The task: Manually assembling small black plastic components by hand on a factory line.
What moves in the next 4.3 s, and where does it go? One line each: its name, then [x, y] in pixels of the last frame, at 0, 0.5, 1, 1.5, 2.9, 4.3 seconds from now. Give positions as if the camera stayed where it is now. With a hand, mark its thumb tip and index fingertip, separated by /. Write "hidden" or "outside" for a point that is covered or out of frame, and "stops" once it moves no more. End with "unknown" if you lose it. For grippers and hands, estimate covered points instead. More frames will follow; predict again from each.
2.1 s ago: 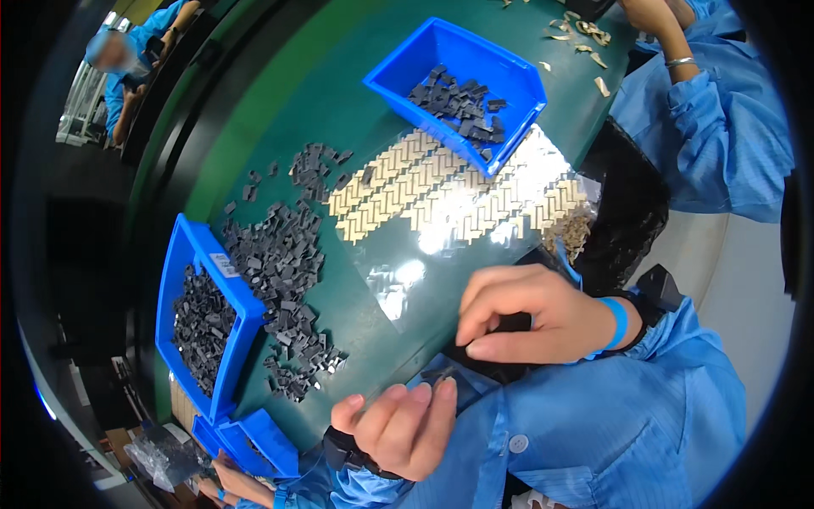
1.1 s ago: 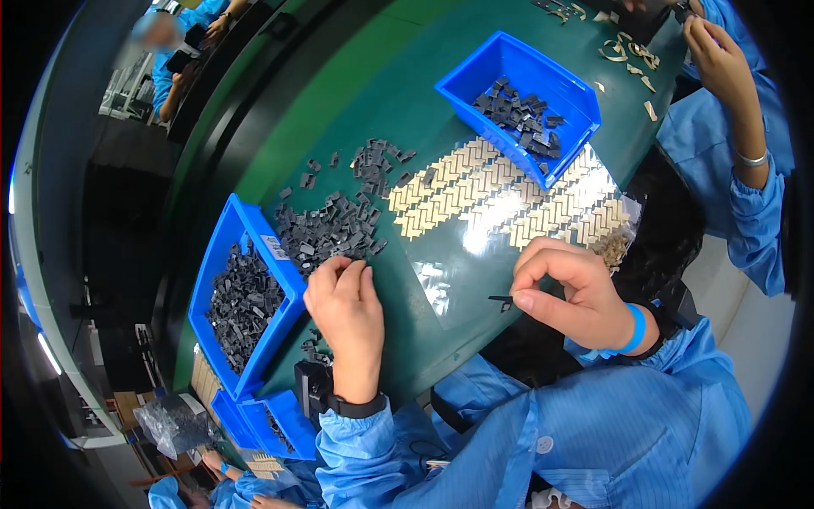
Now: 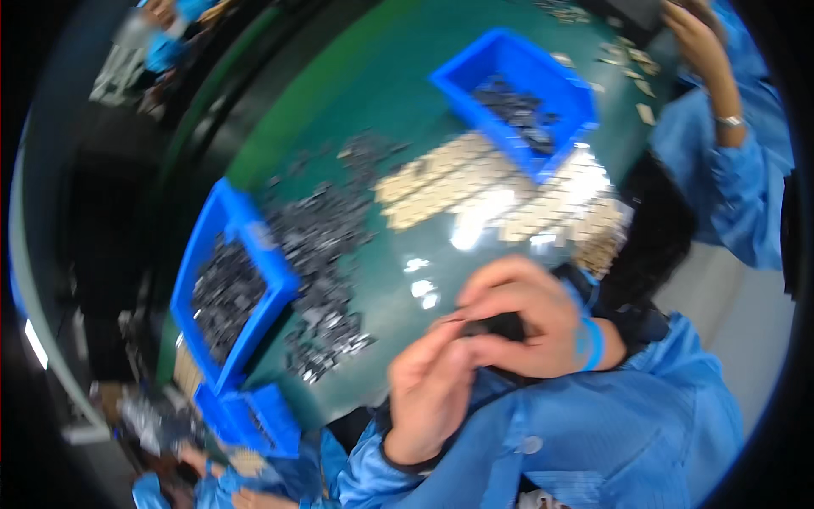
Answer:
small black plastic component: [472, 330] [514, 315] [459, 327] [461, 328] [466, 326] hidden
left hand: [457, 356]/[469, 310] [485, 326]/[492, 295] [452, 348]/[449, 316] [463, 348]/[453, 318] [457, 345]/[456, 323] [472, 370]/[464, 329]
right hand: [475, 348]/[471, 313] [510, 343]/[516, 302] [483, 329]/[481, 323] [477, 331]/[479, 326] [472, 338]/[482, 330] [467, 365]/[489, 360]

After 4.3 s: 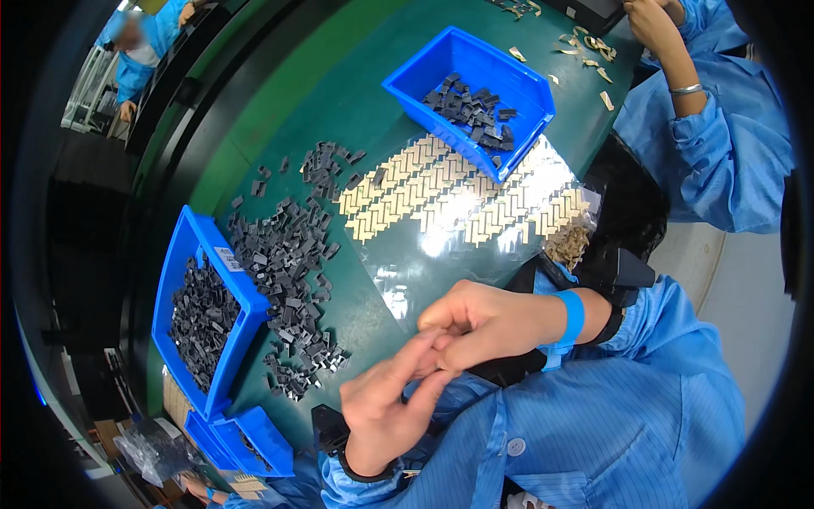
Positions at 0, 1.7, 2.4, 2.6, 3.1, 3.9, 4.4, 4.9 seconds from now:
small black adhesive strip with tan backing: hidden hidden hidden [482, 294] [437, 325] [460, 344] [463, 334] [453, 340]
left hand: [447, 377]/[431, 337] [509, 266]/[505, 231] [503, 315]/[497, 283] [484, 331]/[473, 307] [443, 350]/[451, 330] [464, 356]/[462, 345] [461, 353]/[478, 344] [461, 360]/[472, 348]
right hand: [439, 373]/[461, 366] [531, 252]/[528, 233] [520, 285]/[528, 271] [504, 302]/[510, 292] [478, 354]/[467, 330] [476, 352]/[486, 338] [641, 184]/[642, 180] [478, 349]/[473, 335]

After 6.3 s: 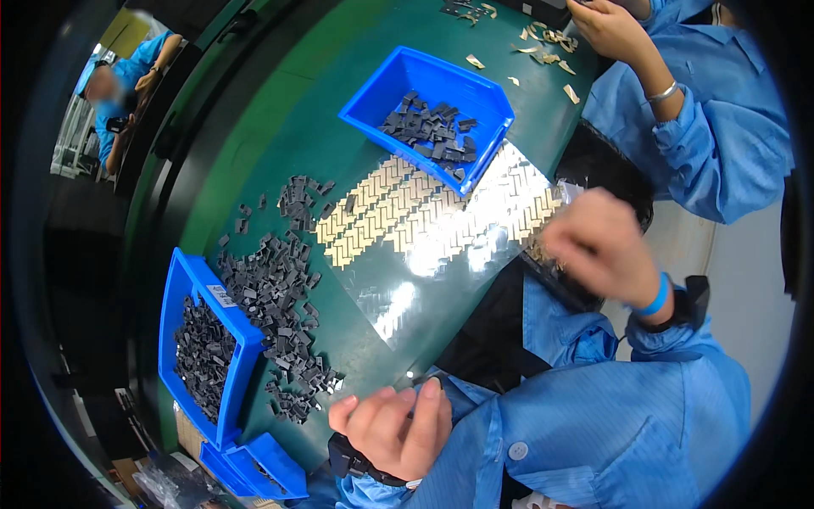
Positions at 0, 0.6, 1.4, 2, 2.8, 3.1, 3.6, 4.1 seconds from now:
small black adhesive strip with tan backing: [424, 379] [430, 346] [440, 296] [418, 373] [421, 350] [417, 347] stops
small black plastic component: hidden hidden hidden [427, 382] [421, 358] stops
left hand: [430, 395]/[435, 389] [431, 379]/[433, 368] [315, 328]/[309, 321] [418, 398]/[423, 361] [416, 379]/[408, 350] [424, 381]/[407, 353] [432, 374]/[410, 348] [432, 373]/[409, 346]
right hand: [555, 251]/[555, 243] [453, 351]/[458, 343] [454, 318]/[452, 300] [442, 387]/[432, 373] [440, 359]/[437, 354] [437, 357]/[437, 354] [433, 351]/[439, 353] [433, 352]/[438, 352]

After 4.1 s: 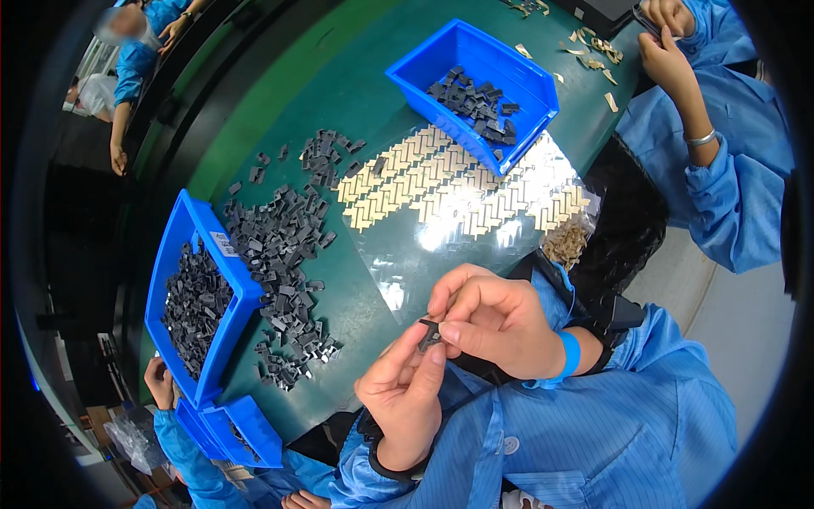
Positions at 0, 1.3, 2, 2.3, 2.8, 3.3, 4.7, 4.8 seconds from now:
small black plastic component: [430, 337] [431, 339] [430, 346] [424, 344] [439, 358] hidden hidden hidden
left hand: [440, 356]/[421, 325] [423, 357]/[419, 334] [429, 365]/[423, 338] [426, 364]/[413, 334] [438, 372]/[424, 340] [442, 376]/[423, 337] [521, 274]/[519, 232] [521, 270]/[518, 229]
right hand: [446, 335]/[452, 335] [443, 347]/[449, 341] [448, 351]/[446, 342] [441, 355]/[443, 338] [452, 367]/[447, 358] [437, 381]/[457, 368] [542, 256]/[543, 229] [543, 256]/[544, 229]

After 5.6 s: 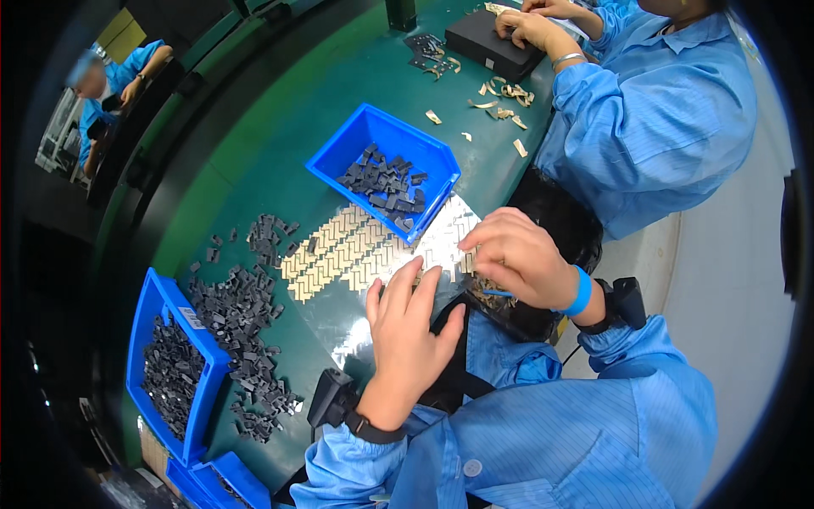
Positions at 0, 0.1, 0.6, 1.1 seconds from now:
small adhesive strip with tan backing: hidden [449, 308] [352, 397] hidden
left hand: [448, 313]/[433, 279] [428, 331]/[416, 302] [356, 418]/[373, 407] [380, 389]/[385, 376]
right hand: [479, 275]/[482, 267] [471, 312]/[470, 303] [387, 415]/[372, 401] [386, 388]/[385, 378]

